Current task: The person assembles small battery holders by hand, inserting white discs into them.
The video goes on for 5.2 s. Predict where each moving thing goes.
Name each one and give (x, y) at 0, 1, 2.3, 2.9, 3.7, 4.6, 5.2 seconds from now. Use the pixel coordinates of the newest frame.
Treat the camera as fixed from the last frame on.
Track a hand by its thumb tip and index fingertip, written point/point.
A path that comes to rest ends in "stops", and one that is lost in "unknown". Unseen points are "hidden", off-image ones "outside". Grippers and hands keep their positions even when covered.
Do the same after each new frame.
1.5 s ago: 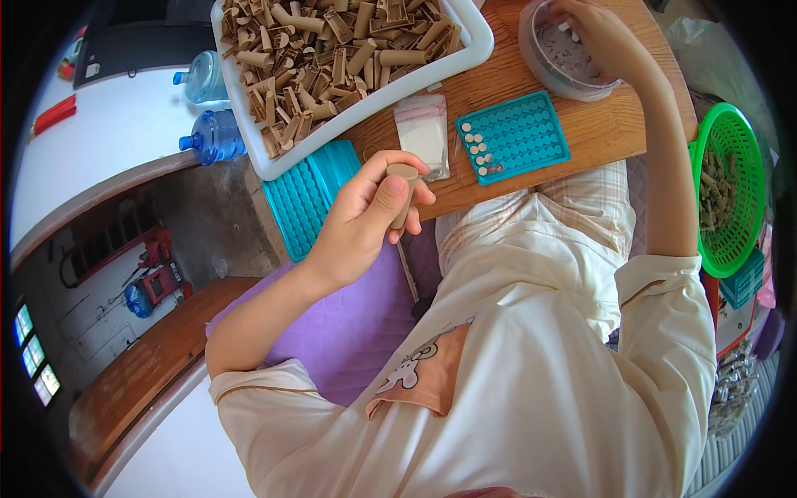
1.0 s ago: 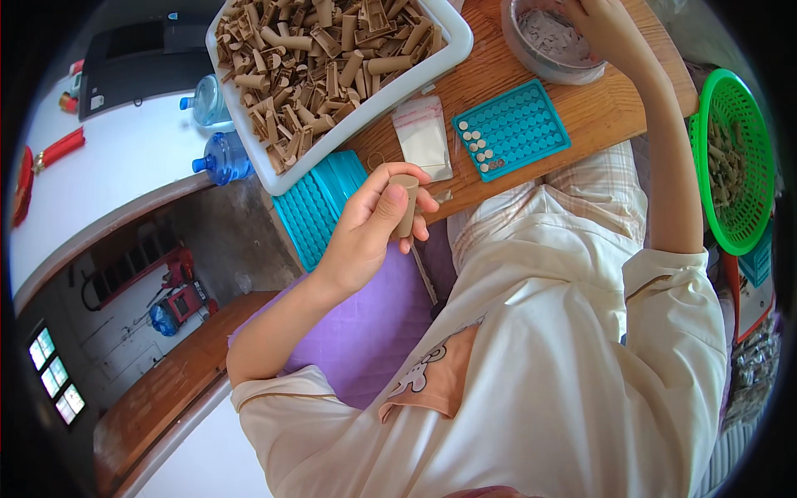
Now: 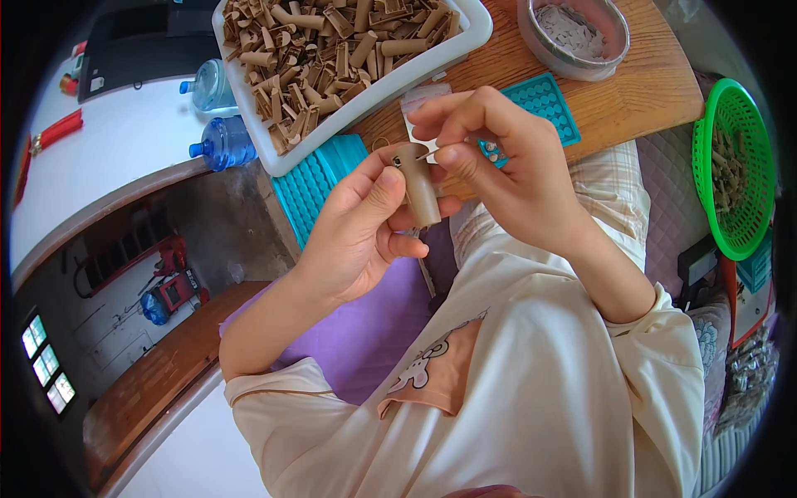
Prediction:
brown cork-shaped battery holder: (418, 186) (436, 185) hidden hidden hidden hidden hidden
small clear plastic pull tab: (427, 154) (448, 159) hidden hidden hidden hidden hidden
brown battery holder half shell: hidden hidden hidden hidden (437, 142) (395, 194) (399, 178)
LED wire light string with switch module: hidden hidden hidden hidden (473, 76) (419, 191) (420, 176)
left hand: (385, 160)/(420, 144) (415, 157)/(447, 165) (376, 117)/(378, 95) (405, 5)/outside (436, 157)/(387, 84) (425, 242)/(369, 163) (430, 223)/(384, 150)
right hand: (440, 151)/(450, 140) (455, 161)/(455, 160) (728, 96)/(723, 87) outside (493, 84)/(462, 63) (434, 203)/(452, 188) (434, 187)/(442, 178)

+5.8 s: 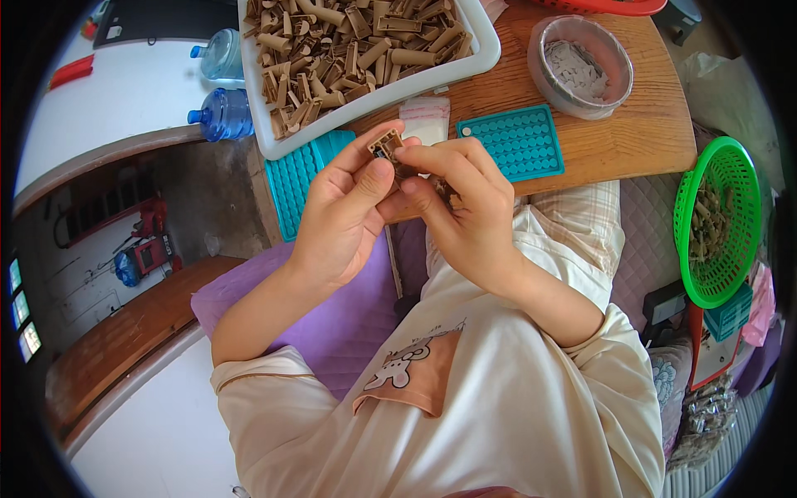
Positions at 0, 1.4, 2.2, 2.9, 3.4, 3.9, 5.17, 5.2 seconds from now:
brown battery holder half shell: (391, 154) (388, 156) (429, 191) (424, 188) (422, 192) (436, 201) (451, 211) (450, 211)
LED wire light string with switch module: (438, 187) (403, 192) (432, 228) (429, 228) (429, 229) (434, 240) hidden hidden
silver-white button battery: hidden hidden hidden (434, 176) (422, 194) (437, 204) hidden hidden
silver-white button battery: hidden hidden hidden hidden hidden (486, 172) (457, 211) (456, 212)
left hand: (376, 158)/(394, 126) (373, 153)/(390, 124) (430, 187)/(437, 155) (427, 185)/(432, 155) (422, 197)/(436, 172) (435, 209)/(449, 186) (451, 224)/(460, 193) (450, 225)/(460, 194)
right hand: (411, 184)/(406, 159) (416, 185)/(415, 145) (494, 146)/(497, 132) (448, 176)/(449, 167) (505, 167)/(504, 150) (501, 174)/(500, 164) (471, 209)/(472, 201) (469, 210)/(469, 203)

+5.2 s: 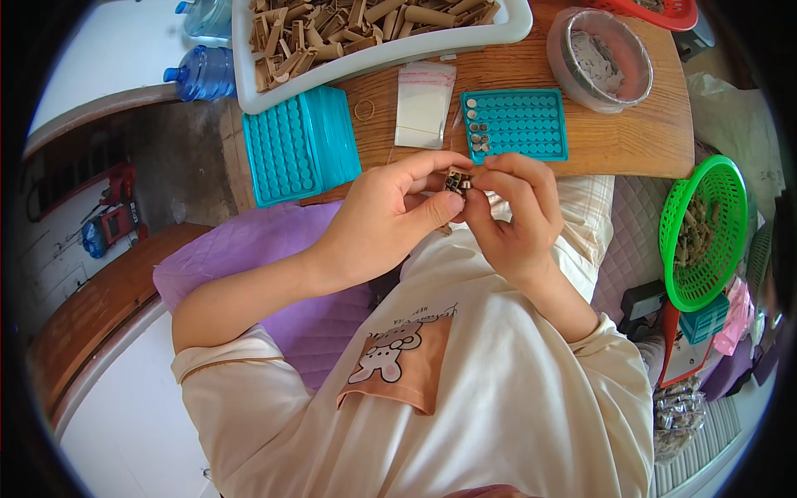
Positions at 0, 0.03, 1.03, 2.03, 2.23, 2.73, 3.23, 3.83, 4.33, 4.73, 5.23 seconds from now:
brown battery holder half shell: (457, 184) (456, 184) (448, 189) (453, 196) (438, 172) (391, 118) (398, 118) (393, 113) (384, 121) (395, 141) (434, 136)
LED wire light string with switch module: hidden hidden (444, 236) (439, 238) hidden hidden hidden hidden hidden (405, 91) (434, 173)
silver-white button battery: (464, 186) (463, 186) (450, 192) (453, 200) (438, 174) (394, 108) (401, 111) hidden hidden hidden hidden
silver-white button battery: (483, 139) (483, 139) (484, 136) (455, 194) (441, 171) (391, 100) (398, 102) hidden hidden hidden hidden
brown battery holder cover half: hidden hidden hidden hidden hidden outside (451, 103) (419, 117) (388, 138) (399, 162) (446, 130)
left hand: (458, 199)/(467, 166) (457, 199)/(466, 167) (448, 199)/(465, 175) (450, 209)/(470, 183) (439, 184)/(456, 160) (378, 107)/(397, 81) (390, 118)/(394, 77) (405, 137)/(402, 87) (422, 161)/(401, 94) (435, 189)/(412, 110) (419, 149)/(411, 63)
right hand: (478, 184)/(484, 176) (476, 185)/(482, 177) (496, 147)/(501, 138) (449, 112)/(433, 73) outside (452, 24)/(464, 8) (447, 126)/(467, 99) (420, 152)/(438, 121) (376, 162)/(394, 121) (361, 175)/(363, 130) (471, 124)/(446, 184)

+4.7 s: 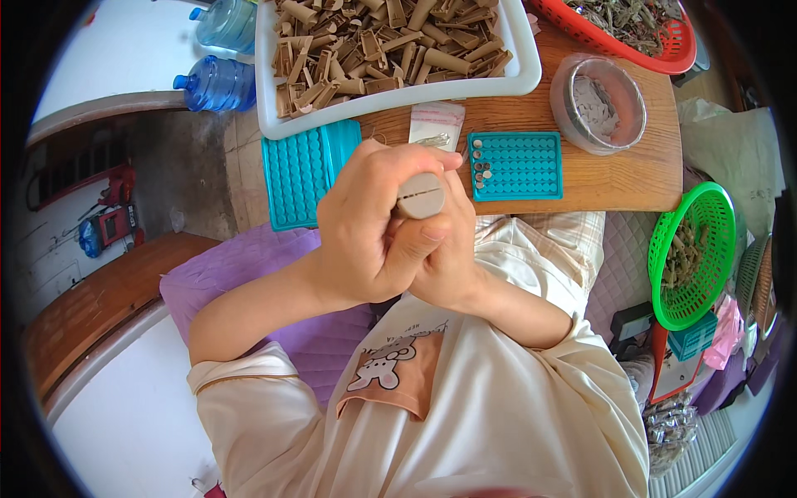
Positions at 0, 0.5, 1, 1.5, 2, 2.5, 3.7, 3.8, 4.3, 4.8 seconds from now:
brown battery holder half shell: (420, 186) (449, 178) (463, 233) (435, 249) (458, 206) (455, 198) (437, 190) (436, 191) (441, 198) (439, 209)
LED wire light string with switch module: (431, 142) (451, 214) (465, 278) (474, 288) (501, 229) (482, 200) (431, 248) (431, 252) (424, 250) (420, 253)
brown battery holder cover half: (422, 204) (460, 173) (464, 244) (441, 258) (461, 199) (459, 192) (444, 188) (442, 190) (447, 198) (443, 209)
small clear plastic pull tab: hidden hidden hidden hidden hidden hidden (561, 119) (541, 124) (454, 174) (449, 187)
left hand: (454, 231)/(437, 160) (443, 197)/(432, 110) (455, 264)/(418, 203) (451, 273)/(375, 247) (457, 215)/(447, 178) (447, 202)/(461, 170) (423, 162)/(451, 164) (423, 162)/(451, 165) (431, 170)/(452, 166) (435, 183)/(449, 169)
right hand: (386, 211)/(390, 171) (482, 170)/(456, 220) (486, 207)/(491, 265) (440, 276)/(430, 224) (433, 231)/(469, 189) (611, 102)/(609, 94) (573, 107)/(566, 100) (550, 118)/(546, 112) (464, 172)/(472, 170) (452, 187)/(457, 181)

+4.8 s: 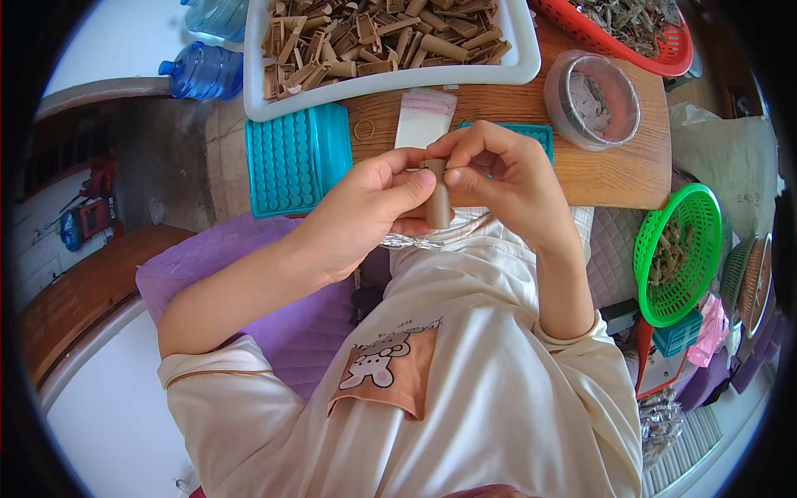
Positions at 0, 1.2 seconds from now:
brown battery holder half shell: (435, 195) (481, 203)
LED wire light string with switch module: (413, 242) (470, 124)
brown battery holder cover half: (440, 195) (488, 213)
left hand: (433, 167)/(445, 155) (470, 309)/(454, 168)
right hand: (450, 173)/(455, 167) (546, 207)/(458, 176)

